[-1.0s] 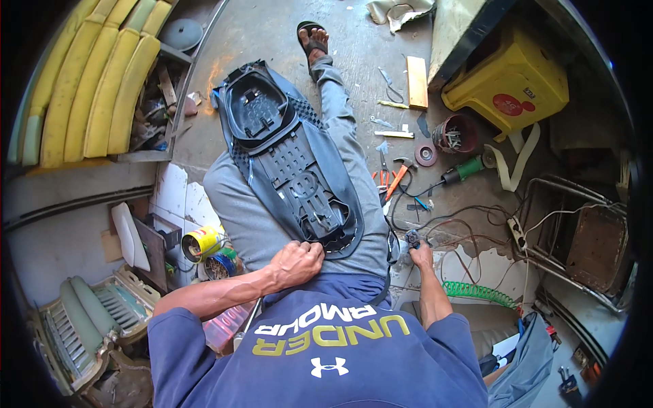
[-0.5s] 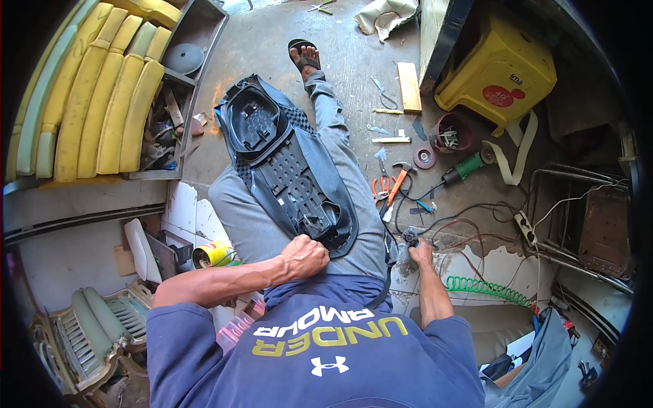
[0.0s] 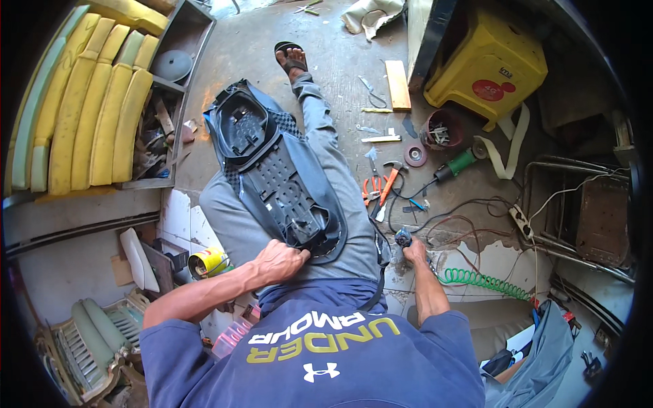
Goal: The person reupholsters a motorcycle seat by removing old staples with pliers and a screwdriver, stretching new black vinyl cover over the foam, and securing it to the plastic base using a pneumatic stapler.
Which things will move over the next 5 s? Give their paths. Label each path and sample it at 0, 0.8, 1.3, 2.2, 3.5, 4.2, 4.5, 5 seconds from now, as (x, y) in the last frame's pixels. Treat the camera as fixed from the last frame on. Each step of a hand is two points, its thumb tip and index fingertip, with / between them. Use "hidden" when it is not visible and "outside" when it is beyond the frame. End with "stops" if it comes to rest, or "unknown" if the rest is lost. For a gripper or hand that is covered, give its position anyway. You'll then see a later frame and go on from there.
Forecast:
black motorcycle seat with vinyl cover: (273, 173) (274, 175) (276, 167) (260, 168) (271, 163) (274, 162) (270, 168) (278, 168)
blue pneumatic stapler: (404, 239) (402, 239) (402, 262) (402, 262) (402, 262) (402, 262) (402, 262) (393, 254)
left hand: (298, 261)/(297, 258) (298, 267)/(299, 257) (292, 154)/(289, 168) (245, 191)/(259, 191) (282, 217)/(279, 205) (281, 214)/(285, 214) (267, 205)/(282, 216) (295, 181)/(297, 207)
right hand: (406, 247)/(410, 238) (407, 249)/(409, 239) (389, 208)/(394, 201) (273, 276)/(283, 234) (261, 151)/(269, 133) (240, 206)/(253, 165) (367, 180)/(374, 174) (393, 266)/(397, 251)

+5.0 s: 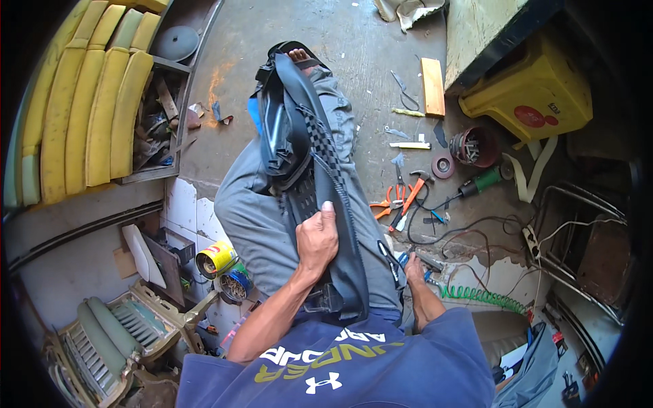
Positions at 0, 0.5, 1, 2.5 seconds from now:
black motorcycle seat with vinyl cover: (308, 184) (299, 177) (309, 176) (320, 174)
blue pneumatic stapler: (407, 260) (406, 260) (431, 203) (383, 203)
left hand: (329, 203)/(327, 229) (346, 206)/(335, 225) (355, 207)/(345, 225) (369, 205)/(362, 220)
right hand: (405, 271)/(411, 257) (406, 267)/(412, 258) (426, 213)/(427, 200) (403, 214)/(414, 206)

